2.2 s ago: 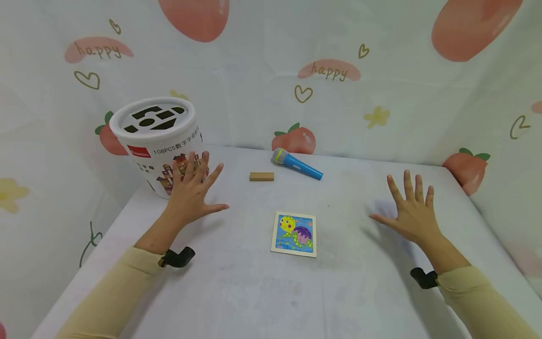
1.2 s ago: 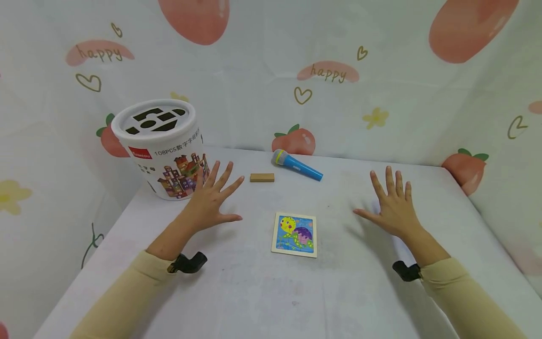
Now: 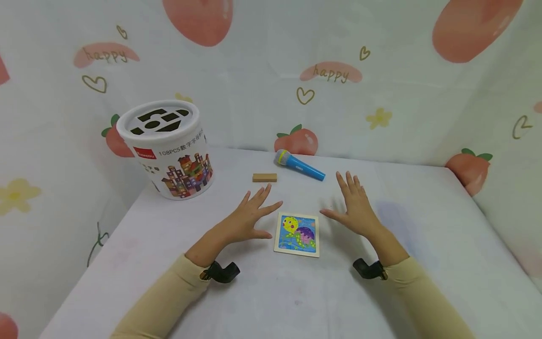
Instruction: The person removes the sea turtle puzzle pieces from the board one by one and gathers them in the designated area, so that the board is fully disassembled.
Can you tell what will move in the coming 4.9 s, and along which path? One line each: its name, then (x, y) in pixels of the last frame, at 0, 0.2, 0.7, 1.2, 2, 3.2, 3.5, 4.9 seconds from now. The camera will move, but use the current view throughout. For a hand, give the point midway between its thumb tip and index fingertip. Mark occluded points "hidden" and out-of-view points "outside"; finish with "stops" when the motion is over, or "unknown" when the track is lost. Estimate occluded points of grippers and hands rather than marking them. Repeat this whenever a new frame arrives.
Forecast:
left hand: (275, 222) (278, 226) (283, 240) (283, 244) (285, 246) unknown
right hand: (328, 193) (323, 194) (308, 207) (294, 214) (284, 219) stops

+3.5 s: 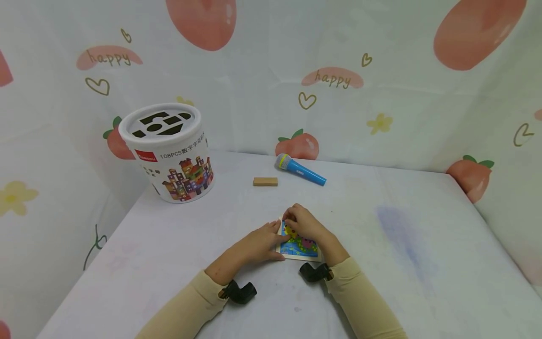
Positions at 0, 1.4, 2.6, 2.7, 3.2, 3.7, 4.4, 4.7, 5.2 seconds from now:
blue and yellow corner puzzle piece: (288, 227) (289, 227) (319, 223) (321, 222) (332, 222) (332, 225) stops
right hand: (281, 222) (283, 223) (317, 217) (319, 217) (330, 218) (331, 222) (332, 225) (332, 225) (322, 219)

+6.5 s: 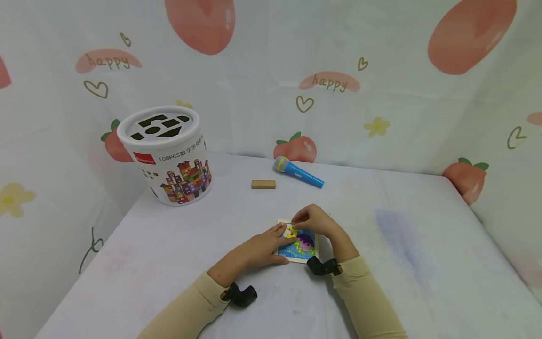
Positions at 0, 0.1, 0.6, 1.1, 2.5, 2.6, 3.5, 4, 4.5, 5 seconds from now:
yellow and blue edge puzzle piece: (296, 231) (296, 231) (296, 231) (296, 230) (306, 226) (309, 226) (337, 225) (347, 227) stops
right hand: (290, 226) (290, 227) (292, 228) (292, 229) (305, 224) (309, 224) (336, 224) (347, 225) stops

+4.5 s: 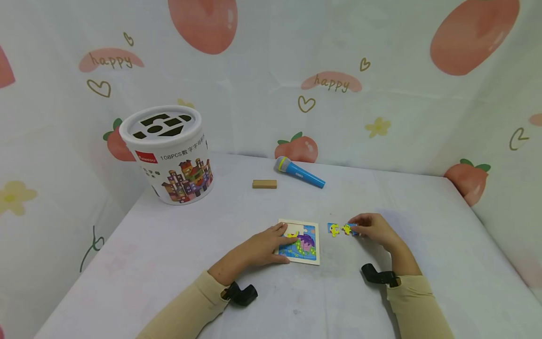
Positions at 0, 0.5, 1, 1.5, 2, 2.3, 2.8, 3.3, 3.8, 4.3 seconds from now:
right hand: (349, 227) (350, 227) (350, 228) (349, 229) (349, 228) (349, 223) (338, 220) (322, 222) (311, 223) (306, 226)

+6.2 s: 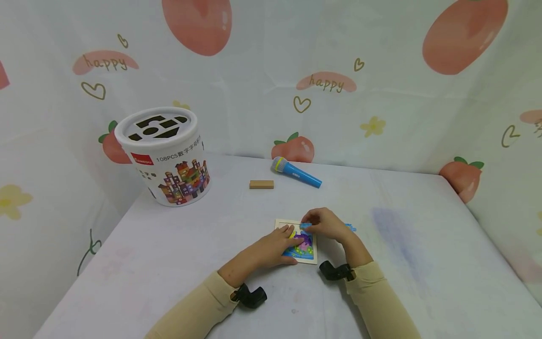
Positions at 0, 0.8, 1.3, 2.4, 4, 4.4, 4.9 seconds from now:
blue and purple corner puzzle piece: (307, 227) (309, 225) (317, 226) (346, 225) (365, 230) stops
right hand: (301, 228) (304, 225) (315, 223) (343, 225) (363, 228) stops

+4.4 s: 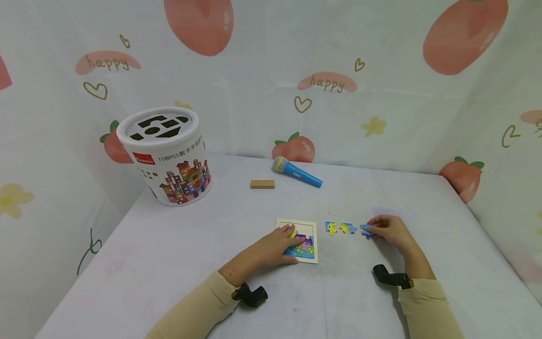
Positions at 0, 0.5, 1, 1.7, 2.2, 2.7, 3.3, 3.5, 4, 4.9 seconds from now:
right hand: (366, 229) (367, 228) (368, 228) (367, 232) (366, 232) (366, 232) (365, 225) (357, 223) (329, 222) (288, 230)

